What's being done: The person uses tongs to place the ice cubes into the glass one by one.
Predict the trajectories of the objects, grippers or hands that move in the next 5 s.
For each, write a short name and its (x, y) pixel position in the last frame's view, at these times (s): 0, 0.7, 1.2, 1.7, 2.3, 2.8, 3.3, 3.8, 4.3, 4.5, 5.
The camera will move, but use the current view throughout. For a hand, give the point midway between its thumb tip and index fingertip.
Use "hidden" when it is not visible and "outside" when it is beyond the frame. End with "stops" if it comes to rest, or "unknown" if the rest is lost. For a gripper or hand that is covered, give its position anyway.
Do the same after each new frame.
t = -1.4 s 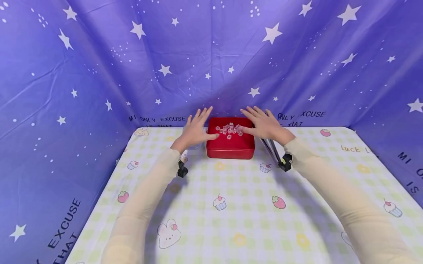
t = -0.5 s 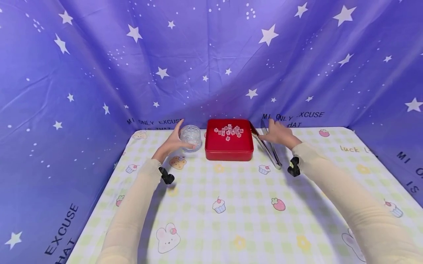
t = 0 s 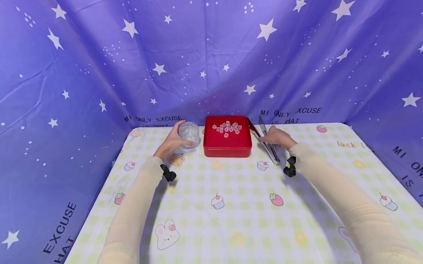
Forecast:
clear textured glass: (189, 135) (189, 135) (199, 123) (226, 147) (233, 163) stops
metal tongs: (266, 142) (266, 141) (266, 141) (266, 141) (266, 141) (265, 140) (265, 141) (266, 140) (270, 129) (274, 123) (281, 110)
left hand: (194, 132) (195, 133) (205, 122) (234, 146) (242, 163) (243, 167) (242, 168) stops
right hand: (270, 139) (270, 144) (270, 143) (270, 143) (269, 144) (269, 144) (269, 144) (270, 143) (276, 137) (280, 131) (285, 110)

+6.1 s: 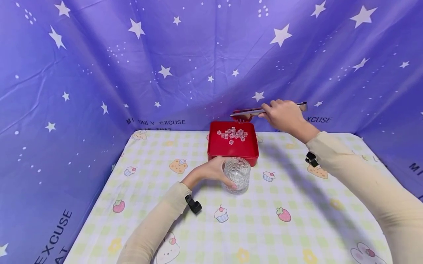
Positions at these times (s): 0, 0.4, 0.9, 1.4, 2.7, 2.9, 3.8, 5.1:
metal tongs: (268, 111) (256, 124) (253, 128) (251, 129) (248, 132) (249, 131) (258, 121) (269, 139)
right hand: (268, 111) (260, 126) (258, 132) (257, 134) (258, 132) (258, 131) (264, 120) (274, 143)

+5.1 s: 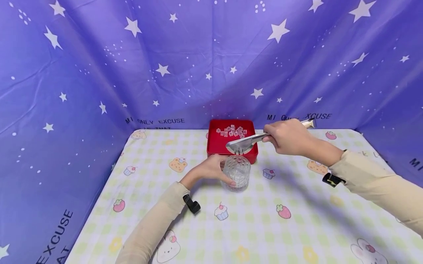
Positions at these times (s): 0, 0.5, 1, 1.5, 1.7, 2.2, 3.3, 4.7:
metal tongs: (268, 136) (266, 142) (264, 146) (264, 147) (264, 147) (264, 147) (268, 143) (268, 117)
right hand: (273, 140) (269, 146) (267, 148) (266, 150) (266, 150) (267, 150) (271, 145) (270, 117)

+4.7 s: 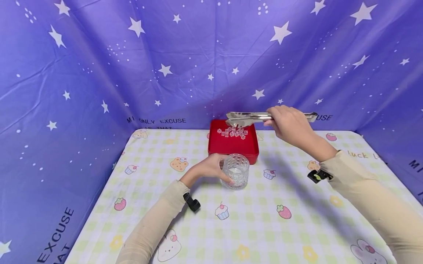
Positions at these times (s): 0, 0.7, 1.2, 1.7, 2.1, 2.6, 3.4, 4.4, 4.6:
metal tongs: (270, 117) (264, 107) (250, 111) (245, 117) (244, 119) (245, 121) (242, 123) stops
right hand: (272, 118) (267, 106) (253, 113) (251, 120) (249, 121) (251, 125) stops

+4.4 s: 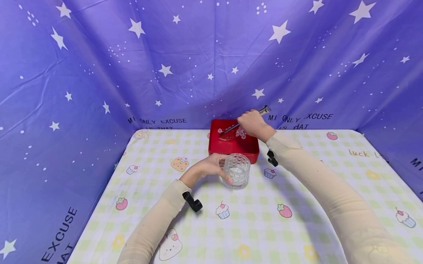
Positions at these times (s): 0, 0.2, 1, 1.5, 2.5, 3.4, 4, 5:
metal tongs: (242, 123) (242, 122) (258, 110) (268, 112) (268, 136) (267, 139) (266, 142) (266, 132)
right hand: (250, 124) (250, 125) (263, 111) (273, 112) (272, 136) (270, 139) (270, 142) (269, 131)

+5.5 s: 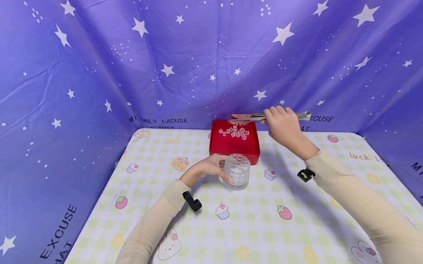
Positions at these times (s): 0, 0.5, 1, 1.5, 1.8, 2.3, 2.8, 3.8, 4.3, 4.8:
metal tongs: (268, 117) (262, 113) (257, 115) (252, 116) (252, 116) (254, 117) (256, 116) (274, 114) (276, 115) (276, 121)
right hand: (271, 115) (267, 111) (261, 112) (256, 114) (256, 115) (258, 116) (261, 116) (277, 112) (281, 114) (279, 121)

